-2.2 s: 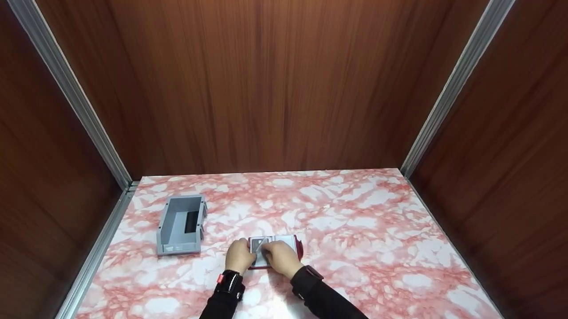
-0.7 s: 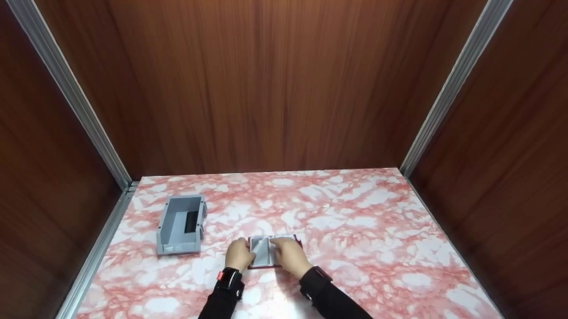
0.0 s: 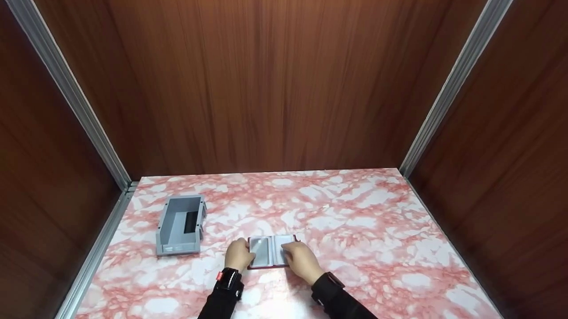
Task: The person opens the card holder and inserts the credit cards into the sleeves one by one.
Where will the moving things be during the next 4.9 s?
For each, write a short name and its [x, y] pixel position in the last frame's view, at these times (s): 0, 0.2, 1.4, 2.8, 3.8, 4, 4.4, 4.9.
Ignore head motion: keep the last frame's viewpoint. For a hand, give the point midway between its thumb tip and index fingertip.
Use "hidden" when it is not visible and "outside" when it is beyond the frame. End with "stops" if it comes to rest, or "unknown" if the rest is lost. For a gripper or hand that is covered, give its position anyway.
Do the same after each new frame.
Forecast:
left hand: [255, 249] [255, 249] [255, 248] [227, 217] [190, 219] [190, 223] stops

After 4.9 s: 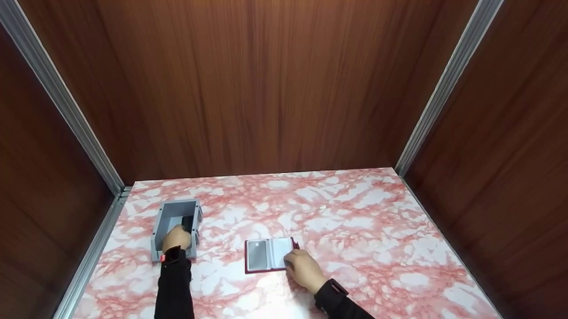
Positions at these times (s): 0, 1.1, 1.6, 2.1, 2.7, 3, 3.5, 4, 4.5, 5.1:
dark gray credit card: [187, 224] [188, 223] [188, 223] [187, 220] [188, 219] [187, 218] [183, 214] [180, 207] [192, 201] [207, 203]
left hand: [190, 228] [188, 226] [188, 223] [188, 220] [189, 224] [189, 224] [183, 218] [181, 212] [191, 206] [205, 208]

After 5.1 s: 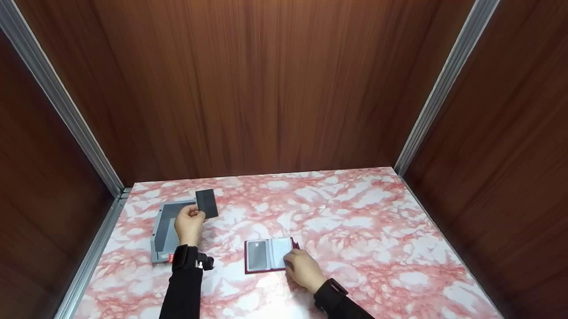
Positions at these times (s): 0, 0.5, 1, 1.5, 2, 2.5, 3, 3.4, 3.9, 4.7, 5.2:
dark gray credit card: [207, 204] [222, 210] [238, 213] [257, 221] [273, 227] [277, 231] [277, 231] [279, 232] [278, 239] [276, 245] [276, 247]
left hand: [205, 208] [220, 213] [236, 218] [255, 225] [271, 230] [276, 233] [275, 233] [262, 232] [252, 237] [249, 246] [251, 249]
right hand: [291, 260] [291, 260] [290, 247] [290, 228] [288, 222] [288, 223] [288, 223] [290, 225] [288, 232] [286, 238] [287, 240]

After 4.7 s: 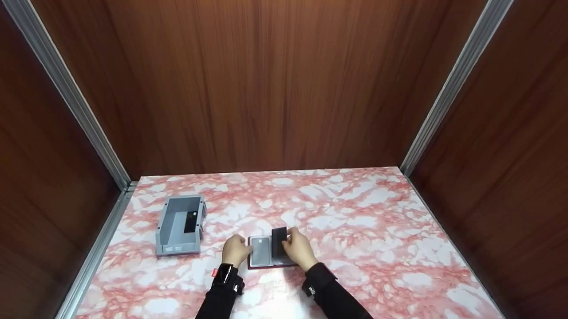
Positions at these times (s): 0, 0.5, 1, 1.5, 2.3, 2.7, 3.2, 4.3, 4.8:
dark gray credit card: [280, 242] [280, 244] [279, 245] [277, 247] [275, 248] [270, 249] [265, 249] stops
right hand: [290, 235] [290, 237] [289, 237] [287, 239] [285, 241] [281, 241] [277, 243] [278, 242] [286, 235]

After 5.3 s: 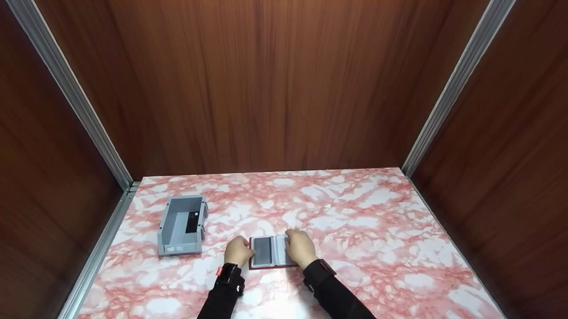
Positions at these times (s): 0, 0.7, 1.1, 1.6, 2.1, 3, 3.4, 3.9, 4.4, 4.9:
right hand: [291, 234] [293, 238] [293, 240] [292, 241] [286, 242] [275, 245] stops

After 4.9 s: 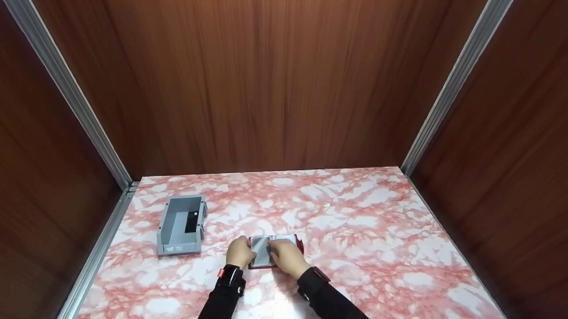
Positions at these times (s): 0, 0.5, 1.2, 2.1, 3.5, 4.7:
left hand: [256, 248] [255, 249] [255, 248] [255, 245] [193, 207] [194, 222]
right hand: [275, 244] [286, 244] [297, 252] [300, 259] stops

